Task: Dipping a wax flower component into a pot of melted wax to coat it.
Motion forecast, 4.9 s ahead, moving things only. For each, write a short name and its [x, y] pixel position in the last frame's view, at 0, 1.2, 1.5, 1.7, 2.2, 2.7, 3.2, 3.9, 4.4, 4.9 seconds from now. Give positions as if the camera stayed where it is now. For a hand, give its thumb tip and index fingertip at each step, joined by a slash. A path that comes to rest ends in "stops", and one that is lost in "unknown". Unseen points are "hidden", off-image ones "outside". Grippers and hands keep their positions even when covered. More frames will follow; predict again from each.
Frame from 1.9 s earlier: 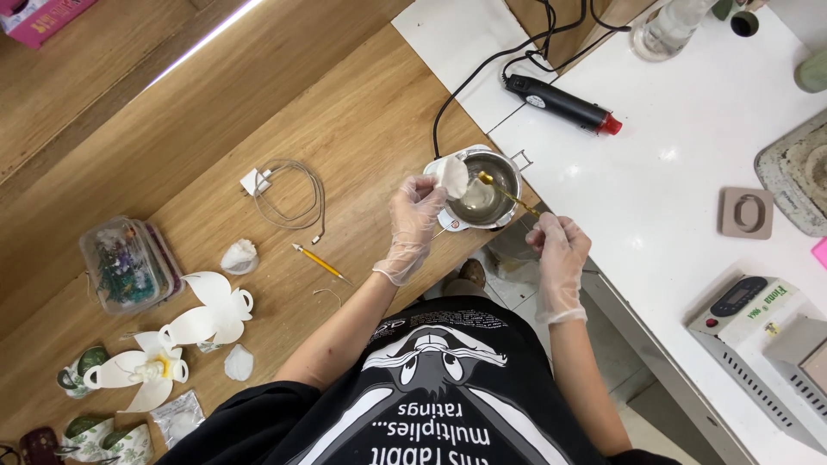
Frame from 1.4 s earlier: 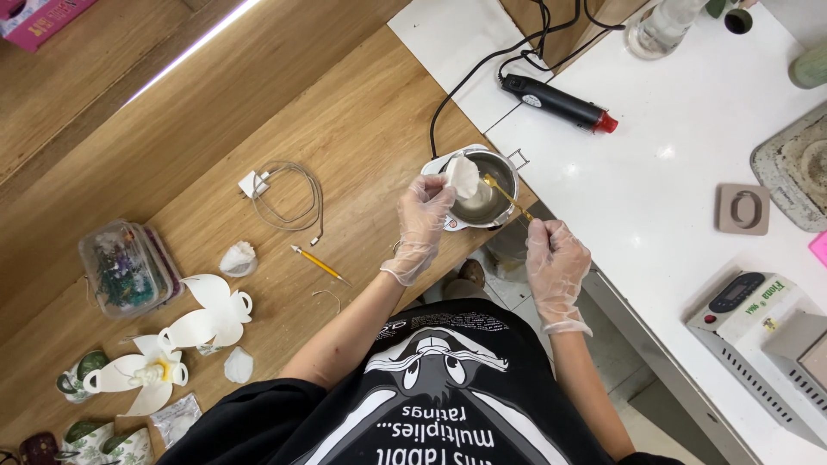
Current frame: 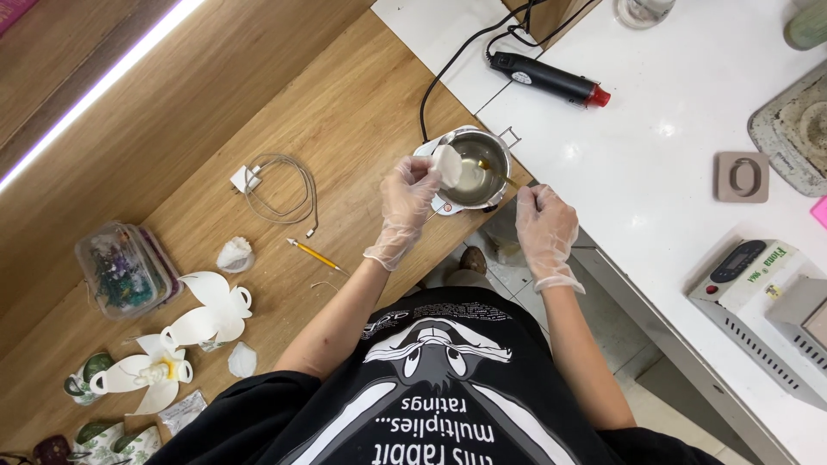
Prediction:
long gold spoon: [505, 178] [493, 179] [486, 181] [495, 176] [494, 175] [505, 176] [498, 172] [491, 176] [495, 192] [491, 175]
right hand: [524, 188]/[526, 206] [524, 189]/[516, 203] [521, 200]/[518, 219] [516, 198]/[522, 217] [525, 190]/[518, 201] [529, 199]/[534, 216] [530, 187]/[523, 197] [521, 184]/[520, 199] [523, 215]/[520, 233] [523, 186]/[516, 201]

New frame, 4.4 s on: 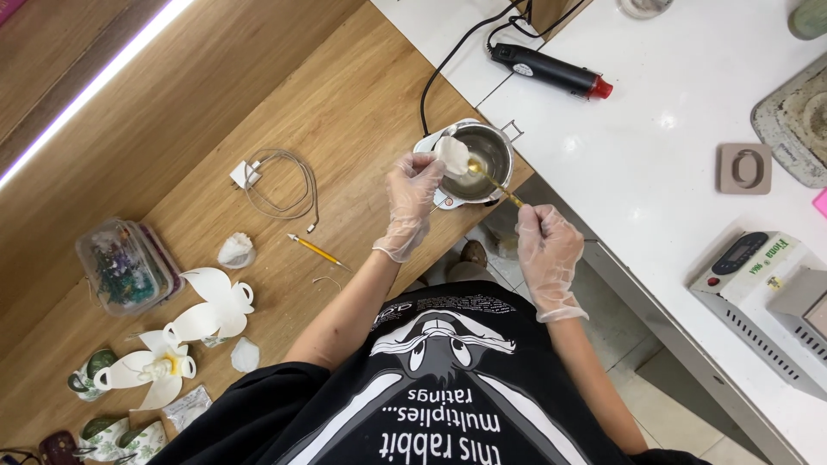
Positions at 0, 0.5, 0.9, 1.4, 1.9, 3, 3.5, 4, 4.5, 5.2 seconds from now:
long gold spoon: [496, 185] [492, 169] [479, 180] [505, 169] [496, 167] [488, 177] [492, 166] [496, 166] [505, 166] [492, 174]
right hand: [524, 208]/[521, 226] [524, 179]/[517, 194] [516, 200]/[509, 222] [527, 183]/[527, 206] [534, 189]/[526, 204] [516, 197]/[519, 213] [520, 178]/[515, 195] [523, 185]/[522, 206] [536, 185]/[529, 195] [516, 200]/[522, 217]

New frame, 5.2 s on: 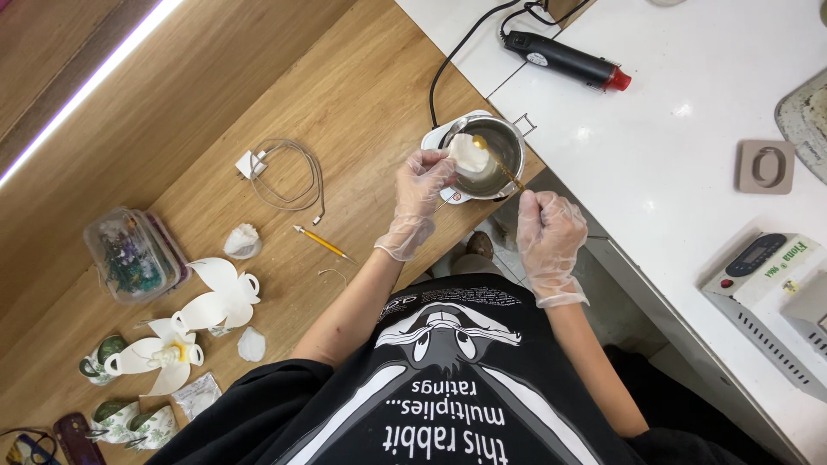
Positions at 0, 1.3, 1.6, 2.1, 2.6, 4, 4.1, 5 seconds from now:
white wax petal: [468, 154] [463, 156] [467, 154] [464, 156] [462, 156] [460, 149] [459, 148] [451, 152]
long gold spoon: [500, 165] [499, 164] [509, 164] [483, 173] [512, 157] [506, 163] [501, 170] [516, 172]
right hand: [524, 193]/[529, 210] [522, 188]/[525, 206] [533, 169]/[534, 184] [524, 193]/[519, 211] [536, 184]/[541, 201] [537, 167]/[536, 185] [535, 176]/[526, 189] [543, 188]/[546, 207]

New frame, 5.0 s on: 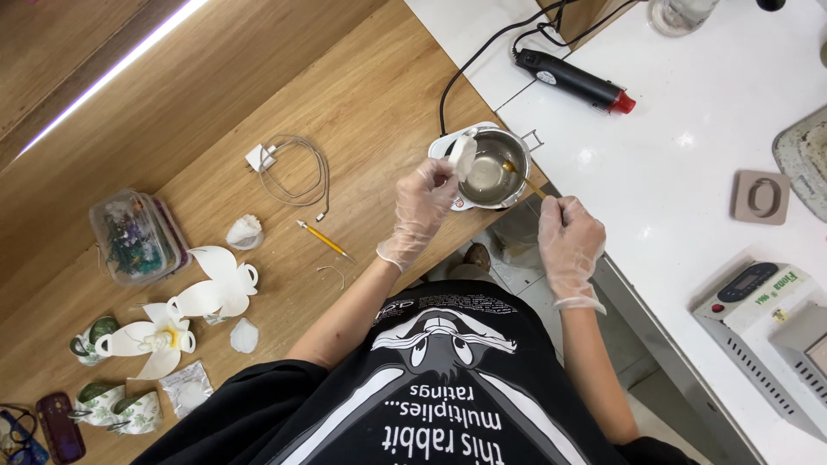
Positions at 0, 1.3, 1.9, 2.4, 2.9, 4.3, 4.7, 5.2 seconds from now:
white wax petal: [463, 158] [418, 154] [446, 175] [464, 169] [479, 171] [457, 169] [475, 167] [461, 169]
long gold spoon: [526, 181] [509, 174] [537, 176] [525, 182] [505, 200] [517, 179] [515, 191] [511, 171]
left hand: [456, 175]/[453, 168] [399, 179]/[408, 143] [403, 160]/[444, 163] [420, 149]/[465, 159] [441, 145]/[483, 161] [420, 149]/[462, 159] [439, 142]/[482, 157] [427, 145]/[472, 156]
right hand: [551, 199]/[553, 218] [519, 157]/[529, 169] [557, 191]/[557, 197] [565, 207]/[555, 218] [550, 227]/[540, 235] [561, 206]/[555, 212] [552, 223]/[547, 228] [549, 184]/[546, 191]

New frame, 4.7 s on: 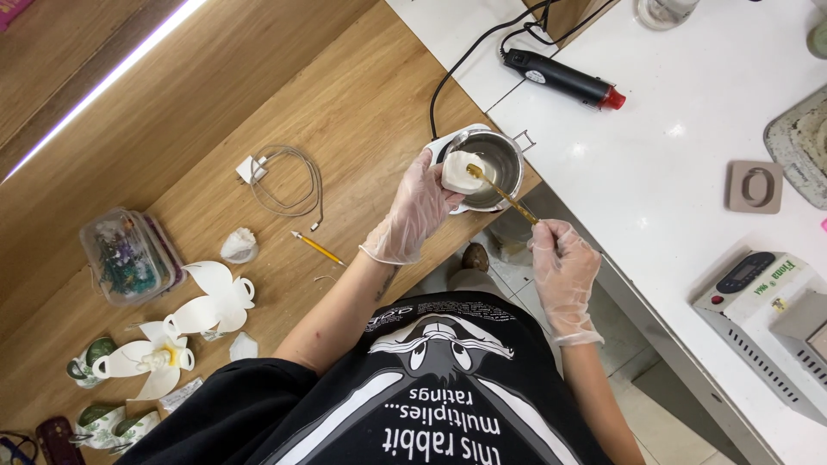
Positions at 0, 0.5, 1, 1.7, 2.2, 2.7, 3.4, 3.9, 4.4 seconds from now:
white wax petal: [463, 172] [449, 175] [461, 174] [448, 176] [455, 174] [464, 152] [460, 159] [455, 164] [405, 159]
long gold spoon: [504, 195] [500, 175] [487, 186] [498, 175] [506, 176] [525, 172] [500, 171] stops
left hand: [426, 149]/[469, 162] [414, 152]/[459, 161] [420, 151]/[462, 171] [420, 153]/[457, 162] [431, 153]/[461, 161] [456, 141]/[470, 145] [456, 154]/[461, 162] [460, 159]/[464, 171] [380, 166]/[402, 149]
right hand: [538, 226]/[534, 230] [536, 187]/[533, 193] [523, 214]/[519, 219] [532, 189]/[524, 197] [538, 203]/[535, 210] [558, 197]/[558, 207] [533, 171]/[534, 181] [546, 145]/[549, 144] [527, 122]/[523, 125]

